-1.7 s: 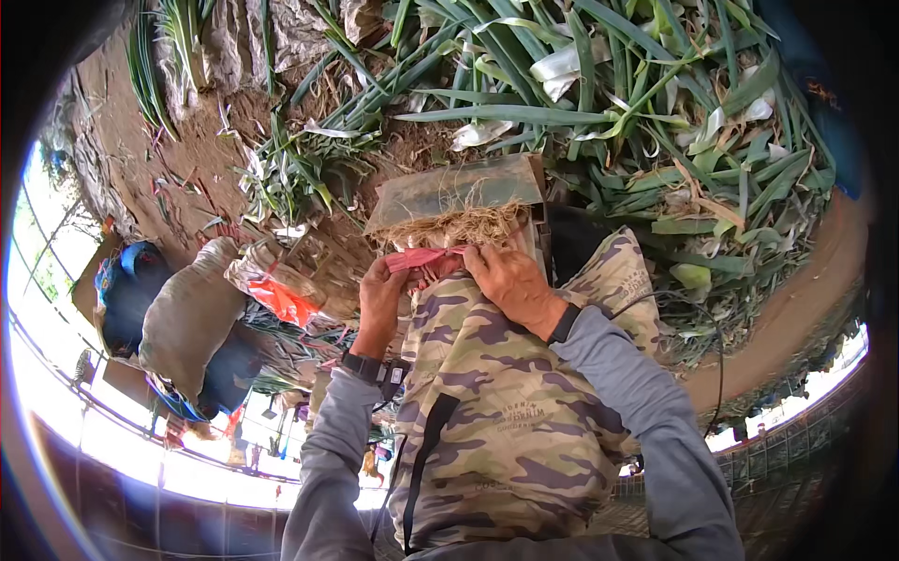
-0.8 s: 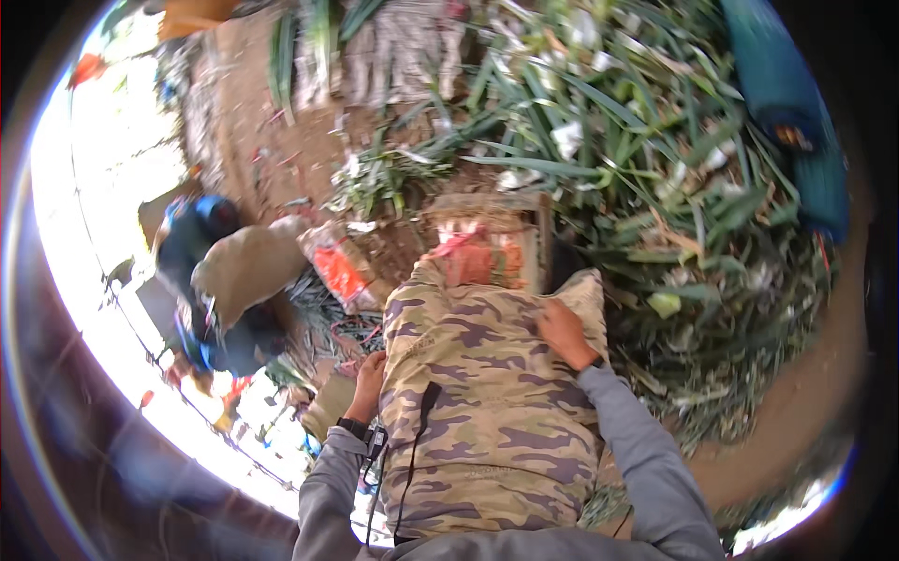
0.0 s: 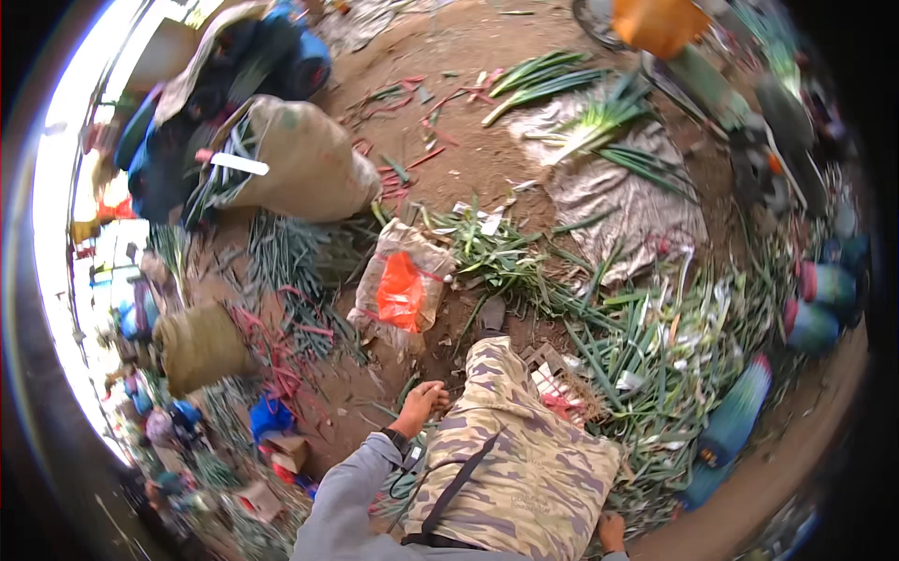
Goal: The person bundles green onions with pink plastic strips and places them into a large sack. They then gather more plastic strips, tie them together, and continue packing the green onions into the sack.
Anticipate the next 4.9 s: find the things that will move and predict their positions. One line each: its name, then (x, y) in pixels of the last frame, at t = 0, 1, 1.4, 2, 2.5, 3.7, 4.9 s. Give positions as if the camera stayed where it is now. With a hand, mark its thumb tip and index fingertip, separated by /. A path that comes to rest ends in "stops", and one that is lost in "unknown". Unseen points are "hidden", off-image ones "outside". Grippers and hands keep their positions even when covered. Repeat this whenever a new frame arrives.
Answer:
pink plastic strip: hidden hidden hidden hidden (328, 287) (357, 315) (453, 323)
left hand: (439, 386)/(442, 384) (492, 447)/(496, 444) (502, 435)/(509, 426) (432, 433)/(438, 425) (525, 370)/(530, 363) (426, 356)/(443, 344) (633, 462)/(634, 454)
right hand: (600, 514)/(600, 520) (548, 185)/(556, 191) (472, 254)/(476, 248) (373, 273)/(382, 262) (357, 252)/(354, 251) (352, 315)/(347, 325) (287, 236)/(286, 236)

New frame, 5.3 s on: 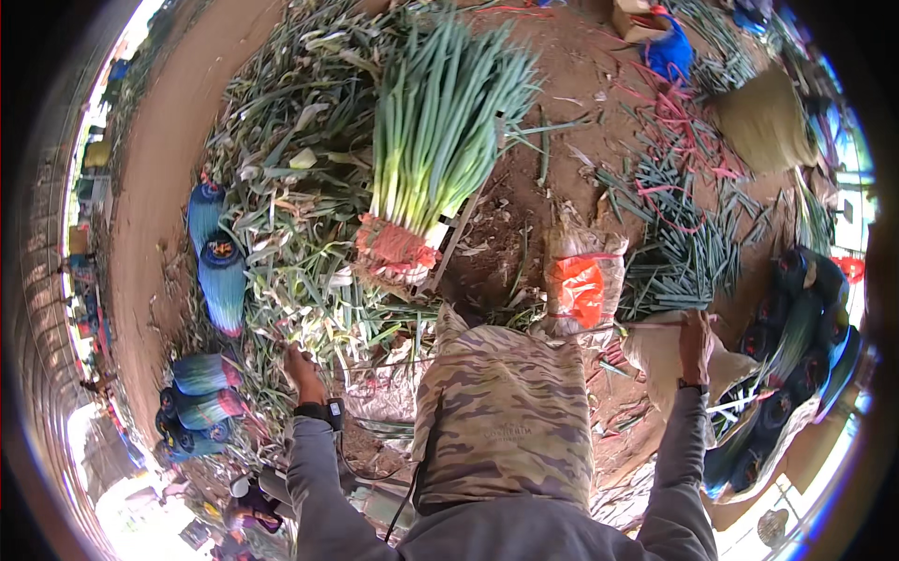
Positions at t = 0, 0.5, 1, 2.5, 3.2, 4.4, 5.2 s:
pink plastic strip: (492, 346) (281, 309) hidden (325, 249) (388, 116) (403, 85) (402, 115)
bundle of green onions: (435, 147) (435, 147) (435, 147) (435, 147) (459, 142) (451, 121) (457, 128)
left hand: (293, 341)/(297, 343) (258, 353)/(265, 350) (362, 367)/(367, 364) (253, 291)/(247, 306) (393, 119)/(407, 129) (416, 95)/(413, 92) (433, 118)/(420, 105)
right hand: (685, 319)/(688, 315) (308, 328)/(263, 318) (472, 297)/(471, 284) (412, 292)/(408, 305) (500, 203)/(504, 183) (436, 131)/(491, 127) (451, 126)/(496, 124)

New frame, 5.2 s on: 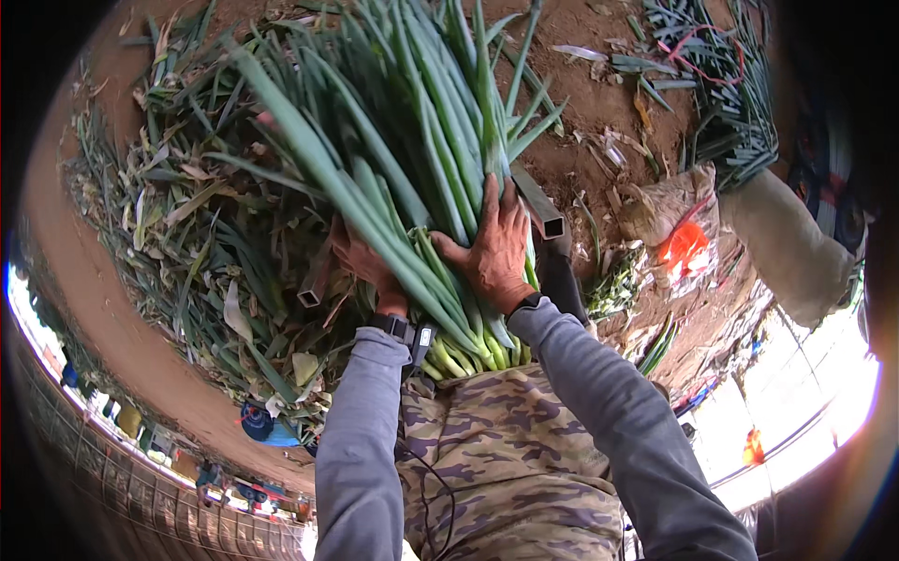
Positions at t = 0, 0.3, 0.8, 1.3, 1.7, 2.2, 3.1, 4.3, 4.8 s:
pink plastic strip: (334, 238) (328, 241) (342, 203) (324, 242) (408, 235) (365, 236) (284, 340) hidden hidden
bundle of green onions: (428, 196) (410, 200) (442, 220) (427, 231) (432, 217) (442, 230) (436, 238) stops
left hand: (382, 219)/(343, 213) (371, 219)/(342, 204) (370, 223)/(336, 202) (357, 277)/(342, 245) (401, 257)/(377, 233) (398, 263)/(363, 243) (307, 365)/(292, 339) unknown
right hand: (440, 240)/(503, 174) (439, 253)/(503, 188) (420, 338)/(478, 255) (431, 281)/(479, 222) (429, 264)/(475, 207) (510, 319)/(571, 267) (575, 254)/(573, 250) (508, 239)/(509, 231) (497, 230)/(496, 223)

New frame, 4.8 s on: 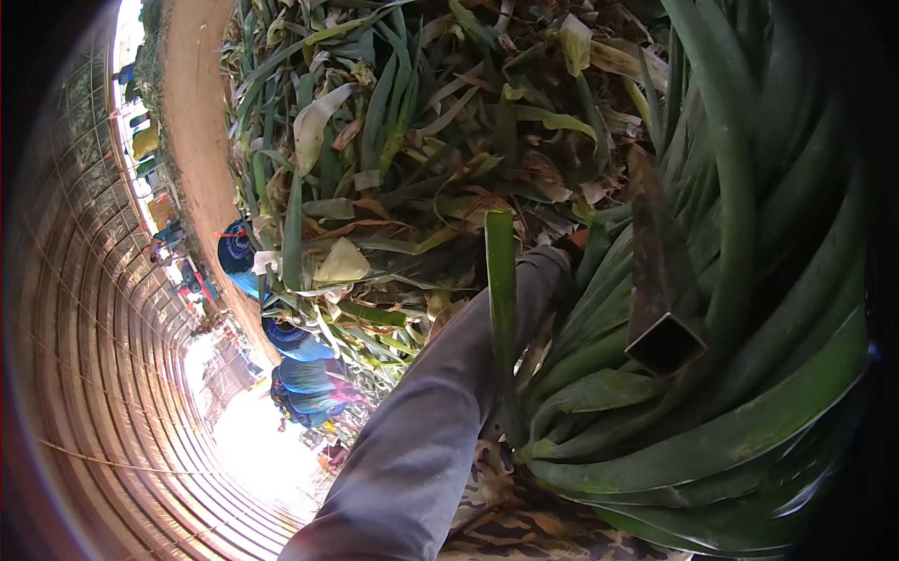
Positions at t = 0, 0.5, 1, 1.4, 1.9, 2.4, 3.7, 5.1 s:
pink plastic strip: hidden hidden (586, 180) (590, 192) (597, 223) (622, 496) (752, 462) (752, 437)
left hand: (609, 229)/(614, 221) (606, 227)/(611, 220) (552, 190)/(564, 183) (546, 242)/(556, 259) (508, 352)/(510, 327) (626, 545)/(657, 534) (755, 469)/(753, 451) (758, 433)/(737, 430)
right hand: (652, 313)/(654, 303) (659, 319)/(661, 308) (722, 393)/(725, 380) (764, 444)/(769, 427) (760, 489)/(754, 485) (711, 560)/(708, 550) (475, 533)/(476, 520) outside/(706, 551)

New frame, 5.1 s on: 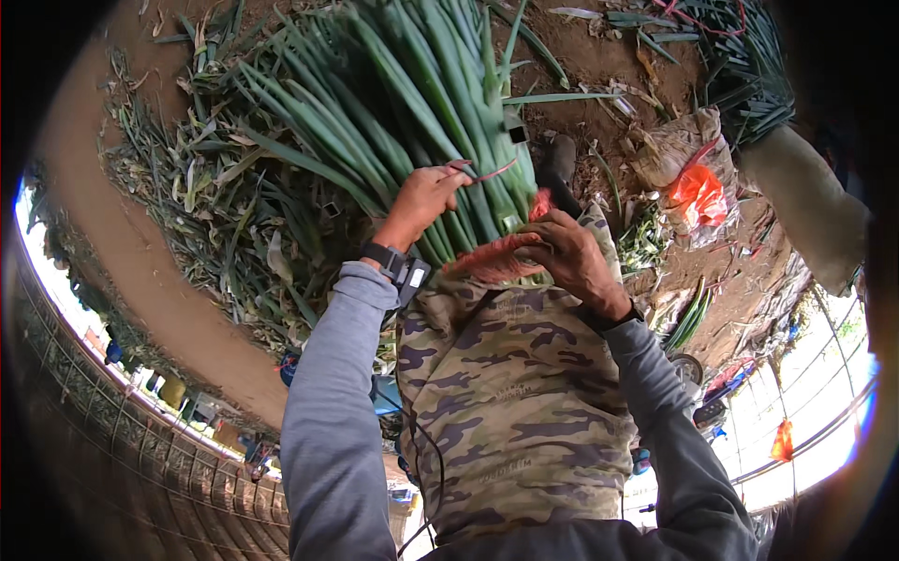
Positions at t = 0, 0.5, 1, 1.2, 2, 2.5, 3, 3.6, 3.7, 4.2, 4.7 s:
pink plastic strip: (478, 177) (455, 186) (469, 185) (457, 192) (455, 187) (451, 188) (453, 193) (455, 188) (452, 188) (438, 187) (451, 179)
red mesh piece: (499, 252) (474, 248) (490, 241) (488, 239) (494, 218) (493, 210) stops
left hand: (462, 174)/(468, 185) (424, 192)/(425, 204) (450, 183)/(448, 205) (441, 191)/(443, 204) (436, 190)/(449, 197) (446, 203)/(454, 191) (439, 195)/(449, 203) (433, 188)/(437, 195) (431, 187)/(434, 194) (414, 189)/(423, 191) (419, 177)/(432, 201)
right hand: (524, 253)/(526, 234) (482, 246)/(485, 233) (501, 245)/(516, 232) (492, 242)/(511, 220) (493, 220)/(508, 209) (472, 186)/(459, 198) (486, 194)/(472, 190) (501, 197)/(511, 196) (508, 196)/(516, 195) (512, 265)/(508, 250) (478, 242)/(489, 232)

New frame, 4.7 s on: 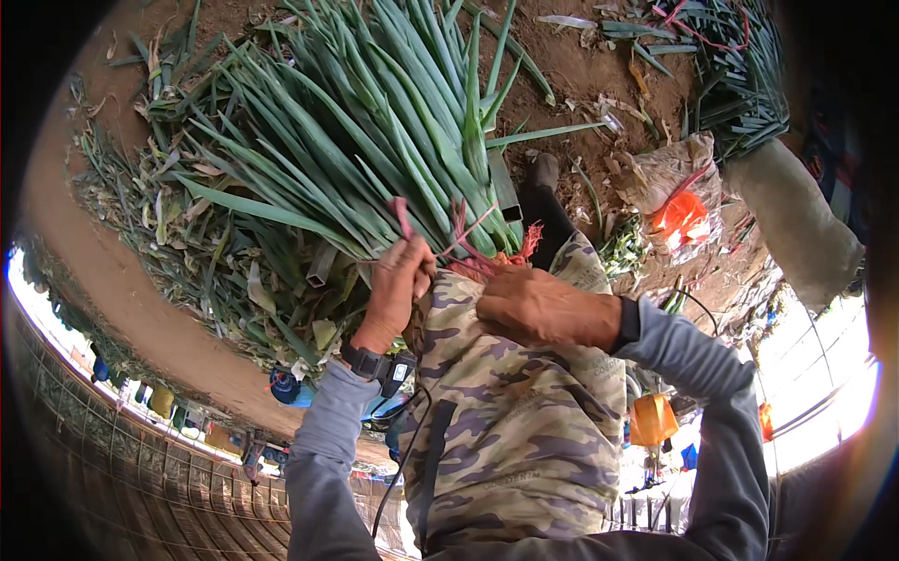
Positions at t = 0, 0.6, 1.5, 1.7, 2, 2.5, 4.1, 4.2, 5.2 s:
pink plastic strip: (449, 248) (438, 252) (426, 254) (430, 236) (412, 249) (421, 247) (375, 248) (373, 250) (410, 245)
left hand: (413, 239)/(427, 262) (424, 264)/(418, 264) (410, 265)/(404, 263) (412, 247)/(405, 248) (388, 247)/(392, 247) (418, 258)/(423, 252) (392, 257)/(394, 255) (389, 257)/(391, 252) (407, 257)/(415, 251)
right hand: (481, 329)/(492, 316) (510, 342)/(513, 329) (532, 333)/(536, 319) (529, 270)/(535, 260) (515, 329)/(530, 317) (416, 155)/(424, 178) (409, 269)/(410, 260) (410, 269)/(411, 259) (437, 263)/(430, 245)

